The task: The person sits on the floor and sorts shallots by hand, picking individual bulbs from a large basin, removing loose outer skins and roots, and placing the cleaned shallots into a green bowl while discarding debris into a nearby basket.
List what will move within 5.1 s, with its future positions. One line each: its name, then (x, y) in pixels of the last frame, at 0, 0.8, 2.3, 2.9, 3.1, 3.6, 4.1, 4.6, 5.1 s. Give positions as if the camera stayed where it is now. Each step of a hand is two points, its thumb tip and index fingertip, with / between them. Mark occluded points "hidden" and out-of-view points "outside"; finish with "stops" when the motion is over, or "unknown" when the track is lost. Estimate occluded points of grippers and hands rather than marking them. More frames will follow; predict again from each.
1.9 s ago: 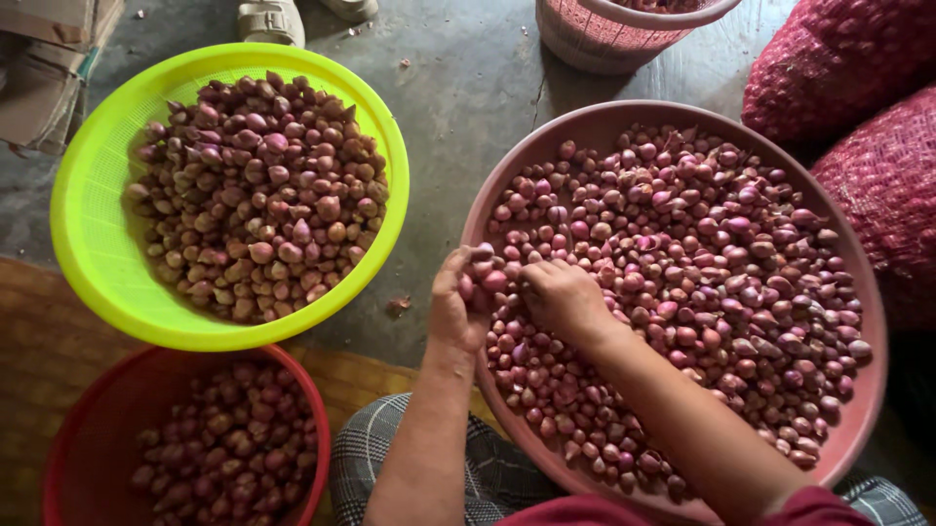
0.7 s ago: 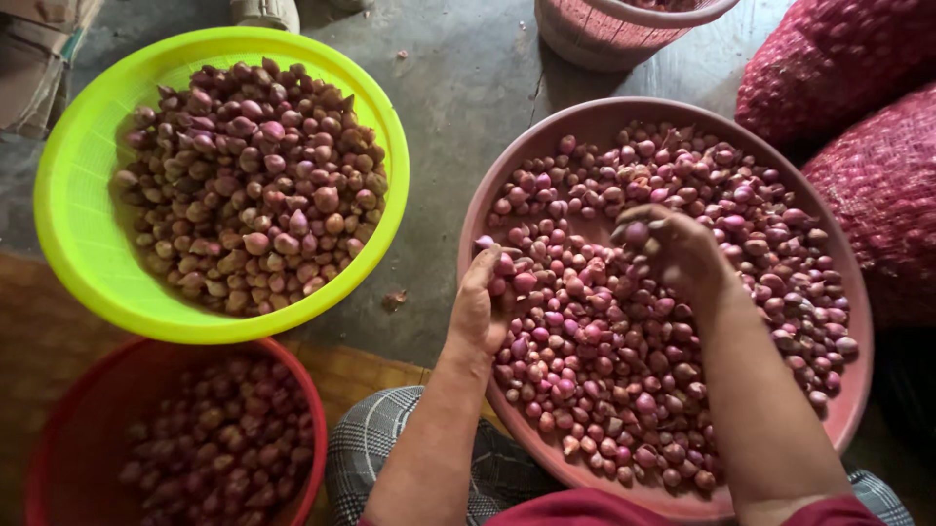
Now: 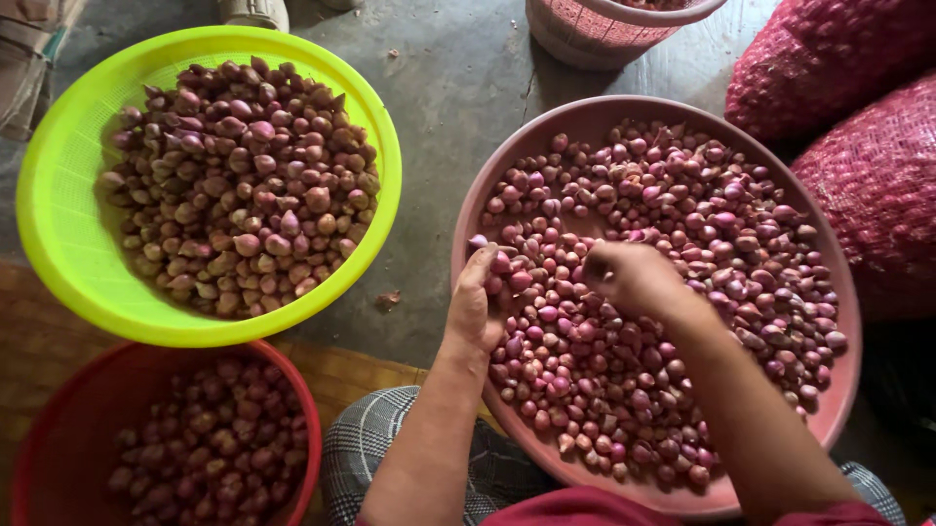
handful of purple shallots: (497, 273) (497, 279) (501, 282) (495, 284) (495, 286) (496, 286) (492, 300) (510, 304) (509, 303)
left hand: (490, 246)/(498, 258) (486, 248)/(497, 257) (491, 252)/(500, 265) (487, 261)/(499, 265) (486, 261)/(497, 266) (479, 259)/(498, 270) (467, 265)/(498, 259) (481, 270)/(504, 267) (476, 270)/(491, 269)
right hand: (591, 284)/(592, 267) (581, 275)/(574, 271) (546, 228)/(557, 216) (595, 181)/(594, 171) (533, 210)/(541, 196) (539, 166)/(559, 153) (509, 285)/(496, 279) (548, 265)/(556, 226) (616, 153)/(622, 135)

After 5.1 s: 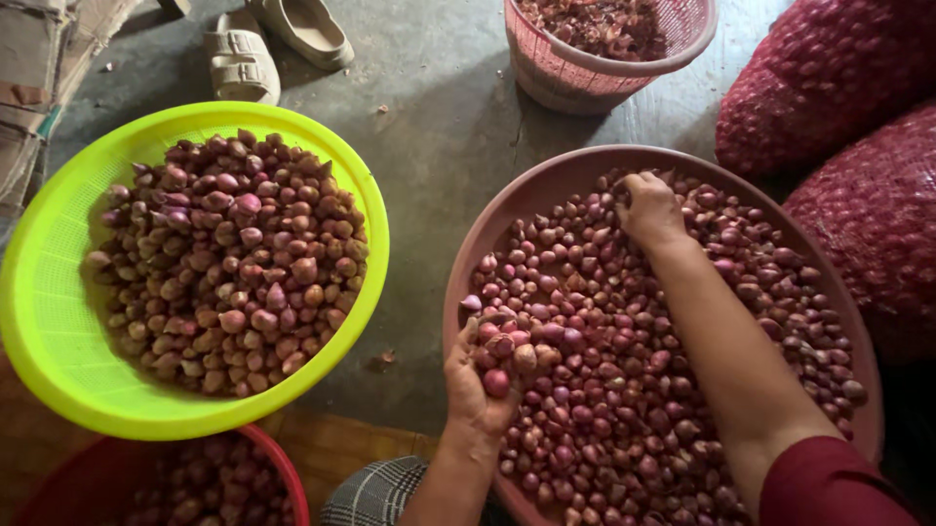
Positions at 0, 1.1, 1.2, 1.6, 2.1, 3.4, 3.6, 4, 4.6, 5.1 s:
handful of purple shallots: (509, 354) (485, 345) (482, 343) (488, 337) (529, 350) hidden hidden hidden hidden hidden
left hand: (473, 320)/(489, 320) (457, 314)/(474, 308) (454, 313)/(471, 306) (446, 313)/(469, 305) (488, 322)/(505, 319) (574, 373)/(574, 352) (576, 393)/(575, 373) (592, 421)/(582, 388) (609, 395)/(603, 370) (538, 392)/(529, 364)
right hand: (609, 194)/(614, 176) (587, 300)/(582, 294) (559, 339)/(558, 328) (592, 316)/(565, 309) (556, 323)/(536, 309) (672, 357)/(625, 336) (669, 347)/(619, 330) (663, 363)/(607, 356) (678, 342)/(601, 343) (626, 341)/(557, 348)

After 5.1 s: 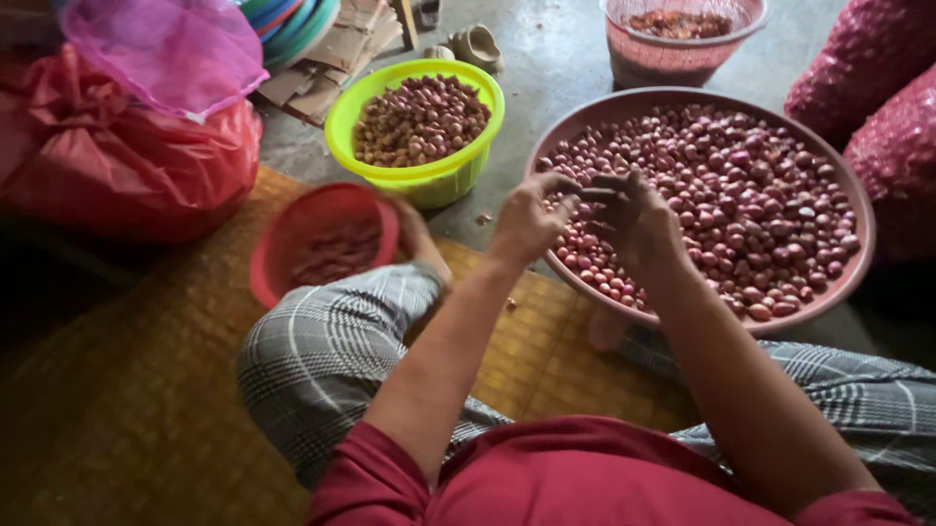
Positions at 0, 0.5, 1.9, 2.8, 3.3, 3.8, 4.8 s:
left hand: (576, 198)/(574, 182) (558, 233)/(558, 223) (407, 226)/(408, 211) (433, 206)/(433, 195) (482, 182)/(485, 170) (523, 189)/(520, 160) (560, 169)/(553, 128)
right hand: (637, 162)/(592, 171) (634, 195)/(595, 200) (447, 175)/(420, 174) (482, 158)/(450, 164) (540, 139)/(508, 140) (569, 156)/(541, 155) (625, 123)/(579, 112)

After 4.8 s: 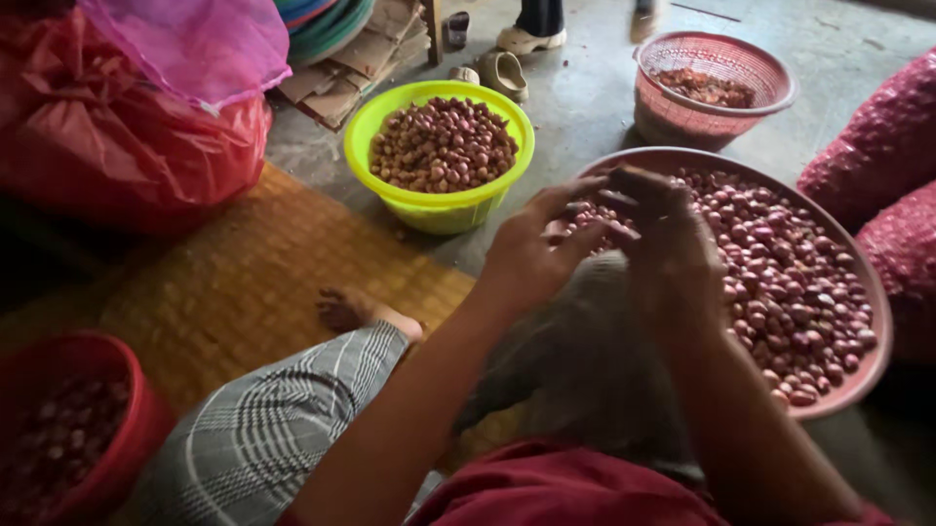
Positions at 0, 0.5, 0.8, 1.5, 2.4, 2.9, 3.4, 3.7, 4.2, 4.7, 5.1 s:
large red plastic basket: hidden hidden hidden hidden hidden hidden (306, 66) (306, 66) (319, 323) (402, 292) (402, 292)
left hand: (602, 228)/(599, 184) (751, 228)/(757, 192) (715, 233)/(722, 208) (680, 250)/(687, 234) (670, 233)/(678, 220) (652, 222)/(655, 200) (653, 211)/(647, 173) (560, 172)/(540, 117) (504, 218)/(483, 179) (579, 255)/(576, 223) (613, 397)/(652, 350)
right hand: (676, 192)/(626, 171) (888, 251)/(813, 216) (838, 241)/(774, 214) (779, 267)/(732, 246) (729, 265)/(690, 256) (719, 270)/(680, 263) (711, 265)/(678, 257) (619, 230)/(597, 220) (419, 331)/(425, 327) (588, 341)/(581, 331) (635, 390)/(646, 352)

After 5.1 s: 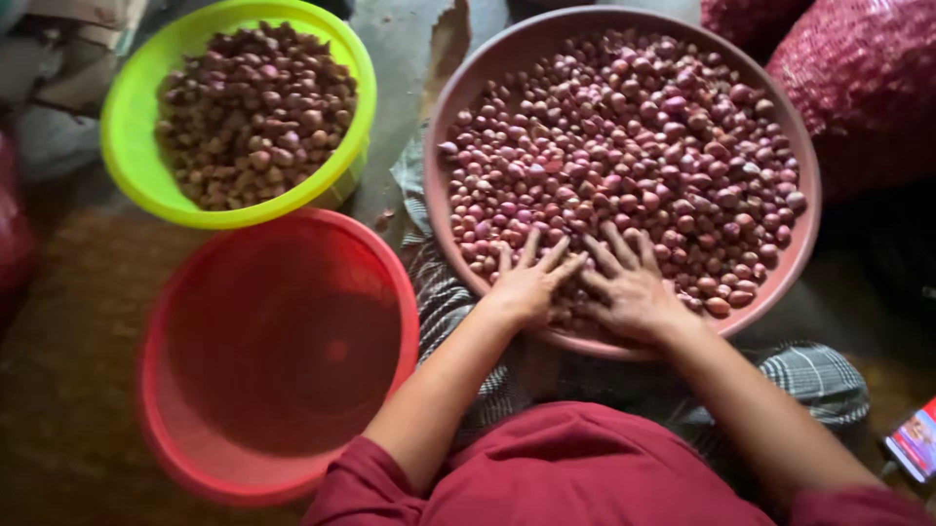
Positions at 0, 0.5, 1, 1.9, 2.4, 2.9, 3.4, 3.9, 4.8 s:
handful of small shallots: hidden hidden hidden hidden hidden (575, 280) hidden hidden (503, 238)
left hand: (561, 317)/(587, 256) (559, 254)/(565, 223) (568, 296)/(575, 285) (628, 306)/(631, 299) (609, 291)/(604, 282) (549, 238)/(592, 259) (540, 246)/(534, 253) (547, 226)/(552, 235) (495, 192)/(519, 210)
right hand: (580, 304)/(581, 262) (635, 229)/(633, 214) (633, 273)/(624, 265) (693, 256)/(675, 263) (637, 327)/(629, 314) (623, 268)/(610, 249) (566, 315)/(565, 300) (558, 291)/(557, 278) (560, 243)/(571, 229)

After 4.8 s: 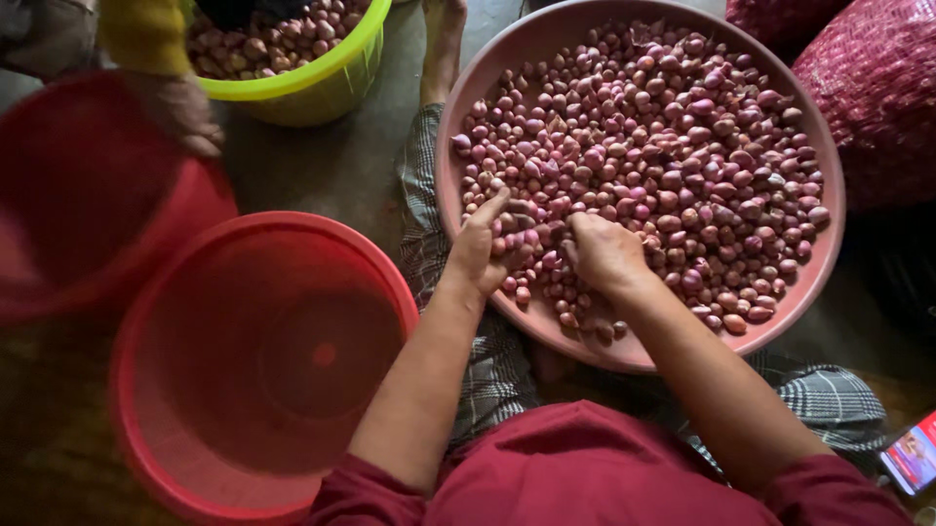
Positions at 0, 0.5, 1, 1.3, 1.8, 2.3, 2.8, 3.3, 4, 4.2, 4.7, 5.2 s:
handful of small shallots: (512, 238) (543, 263) (493, 256) (381, 291) (312, 360) stops
left hand: (502, 187)/(526, 207) (527, 209)/(567, 229) (498, 211)/(507, 208) (405, 242)/(391, 240) (519, 255)/(510, 233) (520, 290)/(522, 290) (538, 276)/(543, 269) (556, 287)/(557, 279) (515, 216)/(546, 238) (506, 221)/(526, 235) (545, 286)/(545, 283) (564, 261)/(564, 250)
right hand: (565, 241)/(577, 228) (579, 217)/(560, 197) (540, 230)/(518, 210) (548, 210)/(528, 188) (583, 288)/(580, 280) (642, 274)/(630, 267) (630, 277)/(618, 270) (595, 293)/(586, 278) (598, 273)/(590, 262) (574, 312)/(573, 302) (594, 299)/(594, 293) (576, 308)/(575, 303)

